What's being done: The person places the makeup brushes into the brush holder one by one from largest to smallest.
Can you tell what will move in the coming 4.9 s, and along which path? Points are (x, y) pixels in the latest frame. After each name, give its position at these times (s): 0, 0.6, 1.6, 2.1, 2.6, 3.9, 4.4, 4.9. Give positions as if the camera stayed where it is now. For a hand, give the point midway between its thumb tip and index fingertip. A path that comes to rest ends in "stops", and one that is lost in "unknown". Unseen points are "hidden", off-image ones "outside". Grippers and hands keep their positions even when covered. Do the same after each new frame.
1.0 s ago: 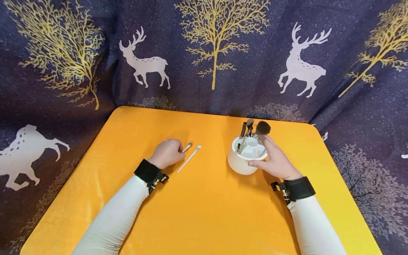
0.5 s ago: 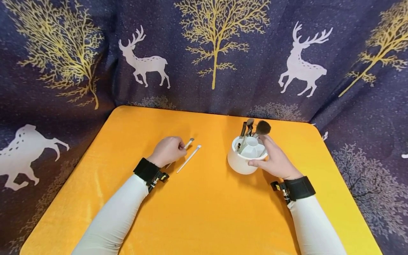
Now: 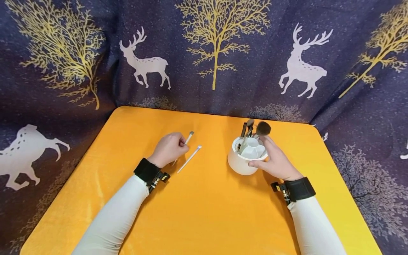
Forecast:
small white makeup brush with brown bristles: (183, 147) (188, 144) (203, 133) (211, 131) (216, 130) (232, 126) (237, 126) (241, 130)
left hand: (183, 146) (188, 142) (203, 132) (211, 130) (217, 130) (232, 124) (237, 124) (241, 127)

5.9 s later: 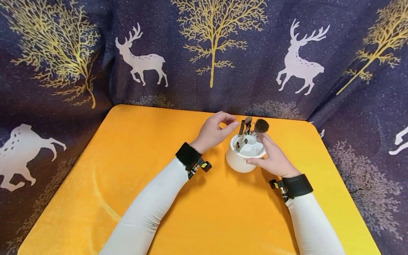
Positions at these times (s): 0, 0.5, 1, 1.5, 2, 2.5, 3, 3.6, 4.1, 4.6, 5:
left hand: (236, 122) (220, 126) (193, 134) (186, 146) (187, 149) (188, 154) (189, 156) (190, 156) (189, 156) (191, 154) (195, 151)

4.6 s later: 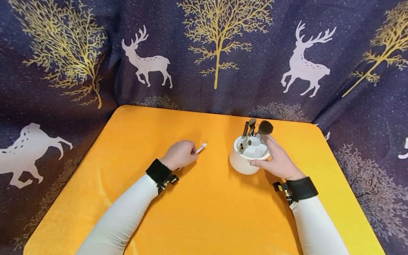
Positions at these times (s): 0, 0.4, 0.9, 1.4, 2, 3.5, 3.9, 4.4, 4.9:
thin white makeup brush with white tip: (194, 154) (197, 152) (201, 143) (207, 140) (218, 130) (235, 124) (239, 126) (242, 126) (243, 130)
left hand: (195, 155) (199, 152) (202, 142) (208, 138) (218, 130) (236, 124) (240, 124) (243, 125) (243, 129)

